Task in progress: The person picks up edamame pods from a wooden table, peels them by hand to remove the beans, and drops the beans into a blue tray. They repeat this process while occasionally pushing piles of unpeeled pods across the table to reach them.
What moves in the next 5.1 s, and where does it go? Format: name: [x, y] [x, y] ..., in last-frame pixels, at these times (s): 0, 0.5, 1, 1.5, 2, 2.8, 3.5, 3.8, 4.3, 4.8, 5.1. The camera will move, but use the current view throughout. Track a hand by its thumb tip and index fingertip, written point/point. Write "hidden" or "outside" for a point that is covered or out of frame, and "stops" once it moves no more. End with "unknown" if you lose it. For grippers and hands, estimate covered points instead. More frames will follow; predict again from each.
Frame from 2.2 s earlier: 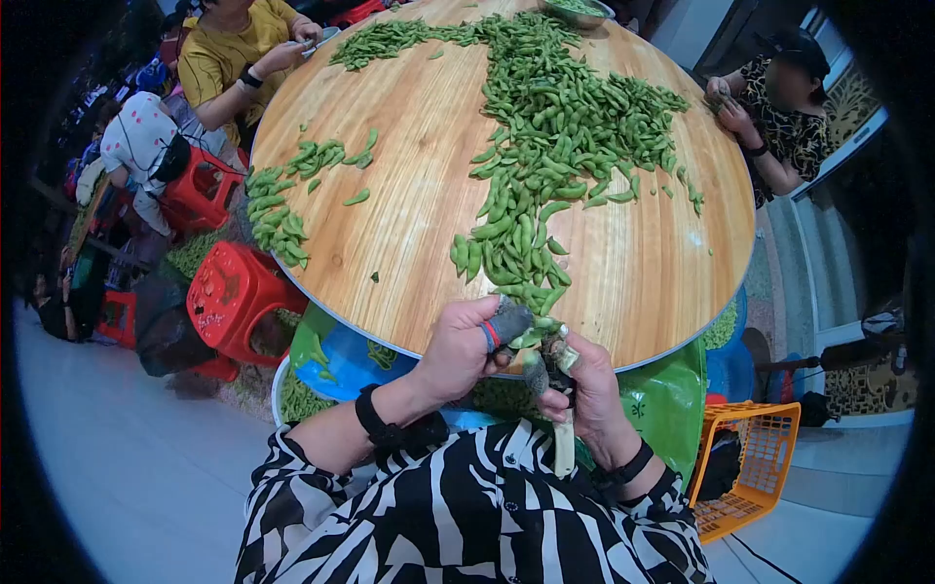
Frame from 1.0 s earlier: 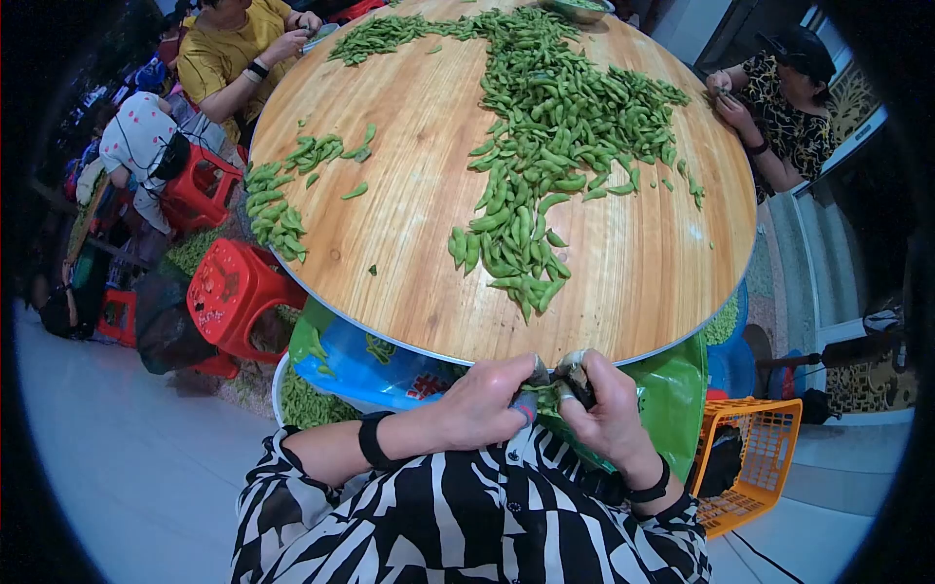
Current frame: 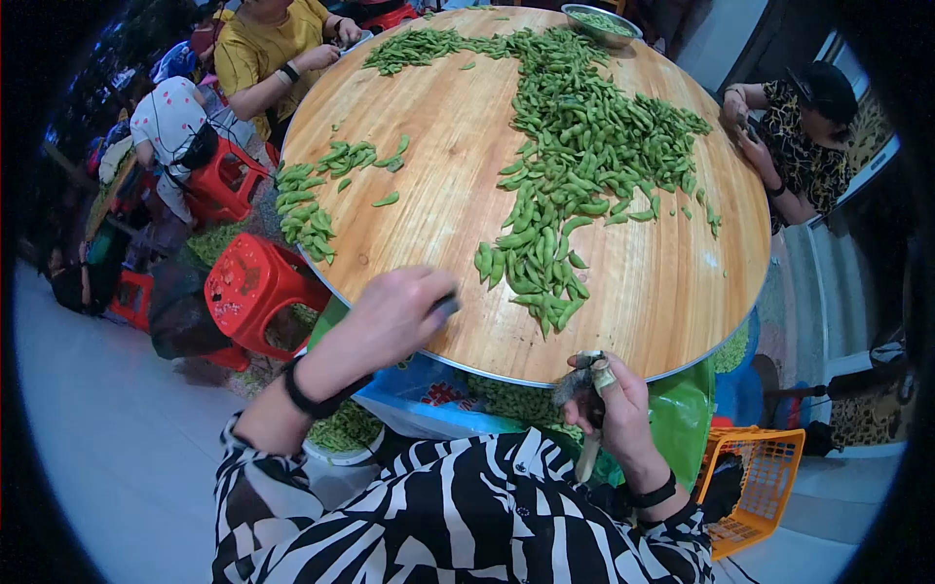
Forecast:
small knife with pale handle: [590, 435] [572, 433] [567, 418] [574, 416] [578, 420] [582, 427] [586, 419] [578, 425] stops
green edamame pod: [497, 267] [494, 267] [539, 331] [546, 336] [549, 342] [558, 361] [557, 376] [552, 367] [540, 350] [551, 352] [550, 355]
left hand: [447, 318]/[438, 304] [481, 294]/[491, 280] [530, 348]/[533, 323] [535, 347]/[544, 324] [530, 354]/[536, 335] [537, 364]/[542, 350] [543, 379]/[550, 353] [540, 378]/[550, 352] [535, 349]/[545, 330] [541, 363]/[541, 325] [540, 360]/[537, 321]
right hand: [595, 370]/[572, 366] [573, 374]/[550, 368] [564, 349]/[539, 322] [571, 356]/[548, 320] [573, 366]/[553, 332] [572, 374]/[558, 353] [571, 378]/[562, 368] [570, 374]/[563, 363] [577, 384]/[554, 355] [570, 374]/[547, 340] [563, 373]/[543, 343]

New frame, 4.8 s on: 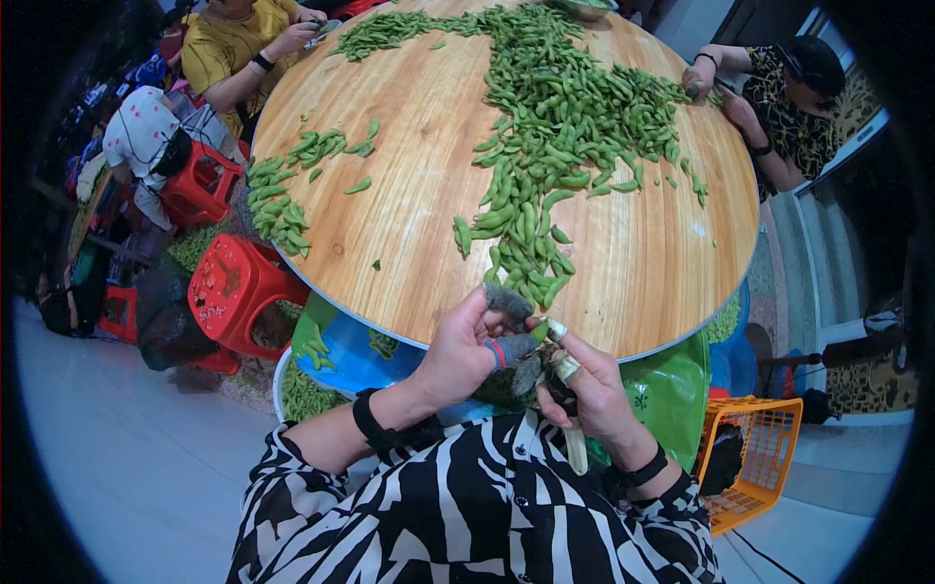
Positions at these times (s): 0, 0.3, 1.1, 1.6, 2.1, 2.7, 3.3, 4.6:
small knife with pale handle: [571, 418] [572, 411] [569, 418] [575, 365] [572, 363] [583, 412] [573, 399] [575, 415]
green edamame pod: [538, 333] [537, 336] [532, 344] [537, 338] [547, 359] hidden hidden hidden
green edamame pod: [463, 234] [463, 234] [463, 234] [463, 234] [463, 234] [466, 228] [509, 283] [541, 316]
left hand: [528, 345]/[526, 305] [527, 342]/[521, 301] [500, 356]/[518, 337] [519, 339]/[525, 323] [527, 377]/[532, 360] [443, 254]/[458, 238] [503, 293]/[500, 264] [524, 336]/[529, 311]
right hand: [559, 355]/[533, 321] [553, 354]/[530, 324] [547, 351]/[522, 350] [549, 356]/[549, 331] [549, 369]/[559, 356] [560, 367]/[541, 355] [574, 330]/[544, 308] [571, 327]/[535, 311]

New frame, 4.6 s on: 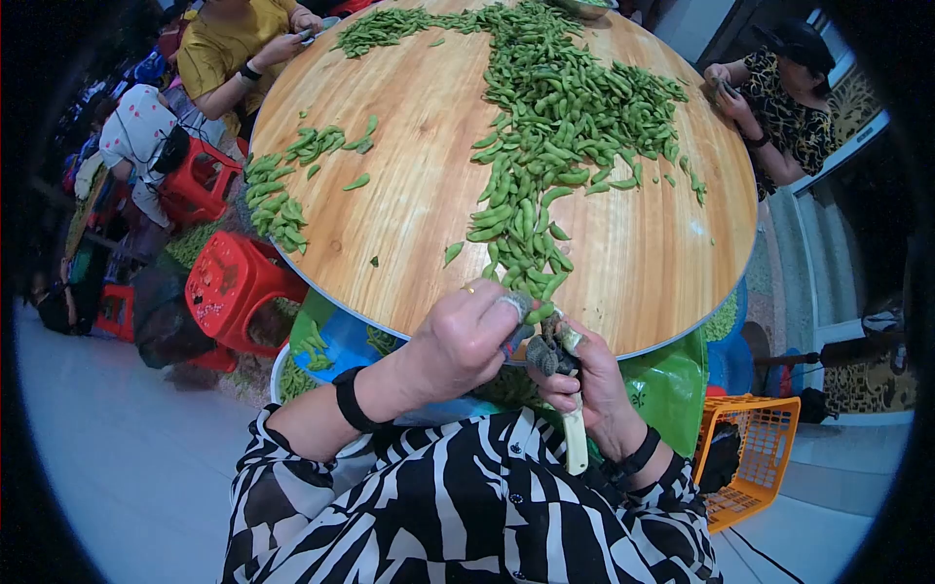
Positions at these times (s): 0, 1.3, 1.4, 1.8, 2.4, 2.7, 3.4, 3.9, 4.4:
small knife with pale handle: [573, 412] [569, 376] [566, 379] [582, 379] [565, 381] [575, 402] [560, 397] [568, 401] [566, 373]
green edamame pod: [539, 312] [538, 382] [537, 381] [546, 388] hidden hidden hidden hidden hidden
short green edamame pod: [453, 253] [453, 253] [453, 253] [453, 253] [453, 253] [452, 254] [530, 318] [530, 327] [524, 366]
left hand: [523, 333]/[527, 308] [523, 383]/[526, 367] [525, 381]/[526, 363] [531, 400]/[539, 381] [414, 281]/[415, 264] [444, 264]/[446, 252] [521, 322]/[522, 315] [518, 323]/[527, 326] [513, 358]/[514, 351]
right hand: [569, 324]/[533, 308] [553, 387]/[566, 370] [549, 388]/[565, 372] [566, 392]/[582, 377] [547, 390]/[553, 379] [562, 364]/[541, 339] [555, 340]/[531, 309] [555, 346]/[528, 318] [542, 378]/[541, 351]

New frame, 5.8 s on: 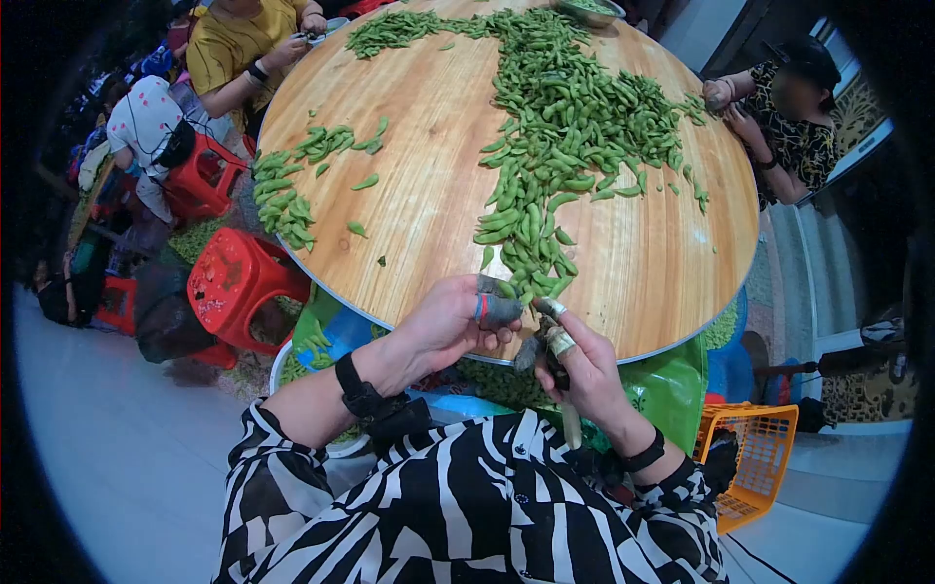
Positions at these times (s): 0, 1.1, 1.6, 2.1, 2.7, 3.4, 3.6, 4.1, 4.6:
small knife with pale handle: [565, 394] [574, 391] [593, 403] [582, 410] [578, 410] [574, 401] [578, 405] [560, 403] [573, 394]
green edamame pod: [505, 289] [528, 313] [557, 321] [552, 317] [555, 320] [554, 330] [553, 331] [537, 319] [538, 327]
left hand: [512, 306]/[517, 301] [537, 322]/[543, 308] [525, 307]/[537, 290] [522, 331]/[528, 320] [541, 332]/[547, 313] [537, 318]/[543, 318] [536, 324]/[541, 326] [520, 332]/[528, 319] [527, 326]/[526, 338]
right hand: [558, 333]/[534, 306] [568, 334]/[540, 309] [587, 331]/[555, 309] [574, 332]/[546, 306] [573, 339]/[546, 310] [564, 341]/[537, 315] [568, 339]/[537, 318] [548, 340]/[529, 314] [555, 348]/[540, 322]

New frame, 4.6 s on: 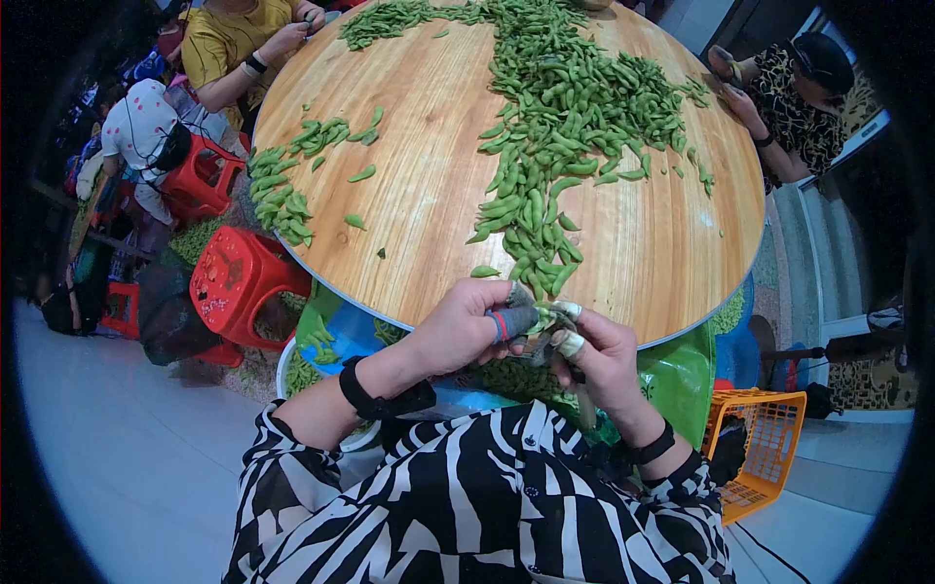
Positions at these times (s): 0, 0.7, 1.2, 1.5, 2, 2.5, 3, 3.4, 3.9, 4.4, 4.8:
small knife with pale handle: [580, 385] [576, 347] [561, 360] [557, 376] [580, 387] [575, 389] [578, 385] [575, 346] [570, 353] [559, 344] [568, 356]
green edamame pod: [544, 317] [534, 336] [525, 365] hidden hidden hidden hidden hidden hidden hidden hidden
short green edamame pod: [485, 272] [485, 272] [485, 272] [485, 272] [495, 276] [545, 300] [542, 313] [543, 329] [538, 346] [522, 345] [324, 275]
left hand: [532, 317]/[531, 329] [519, 347]/[530, 326] [513, 369]/[520, 345] [398, 284]/[401, 266] [489, 289]/[495, 277] [532, 305]/[534, 270] [530, 307]/[529, 279] [537, 312]/[531, 283] [538, 344]/[541, 311] [512, 346]/[518, 314] [501, 285]/[502, 264]
right hand: [561, 338]/[545, 312] [563, 363]/[560, 335] [546, 376]/[544, 360] [546, 383]/[537, 367] [563, 335]/[543, 321] [565, 326]/[538, 292] [559, 336]/[536, 307] [550, 356]/[544, 314] [554, 362]/[563, 344] [553, 350]/[563, 334] [553, 359]/[545, 347]

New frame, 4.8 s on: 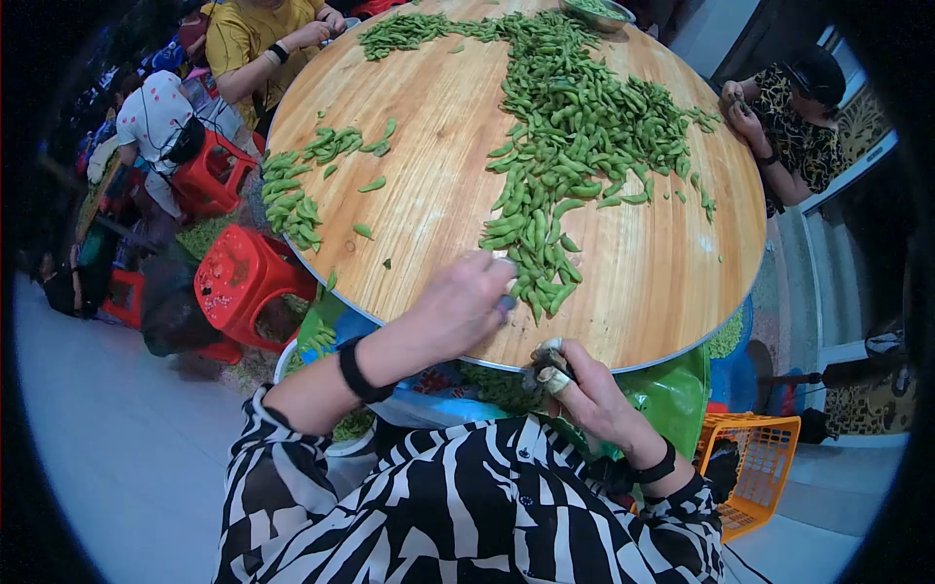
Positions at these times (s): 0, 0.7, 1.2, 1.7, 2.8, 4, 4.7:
small knife with pale handle: [562, 372] [575, 399] [570, 399] [576, 413] [563, 411] [566, 416] [577, 353]
green edamame pod: [514, 289] [553, 310] [547, 307] [547, 343] [555, 319] [554, 325] [544, 342]
left hand: [502, 301]/[503, 281] [539, 318]/[553, 306] [532, 311]/[544, 301] [526, 329]/[548, 331] [531, 325]/[546, 309] [528, 337]/[528, 326] [523, 353]/[528, 355]
right hand: [548, 374]/[540, 363] [576, 330]/[548, 304] [563, 333]/[538, 304] [572, 349]/[536, 332] [570, 347]/[545, 310] [561, 344]/[533, 319] [557, 352]/[569, 319]

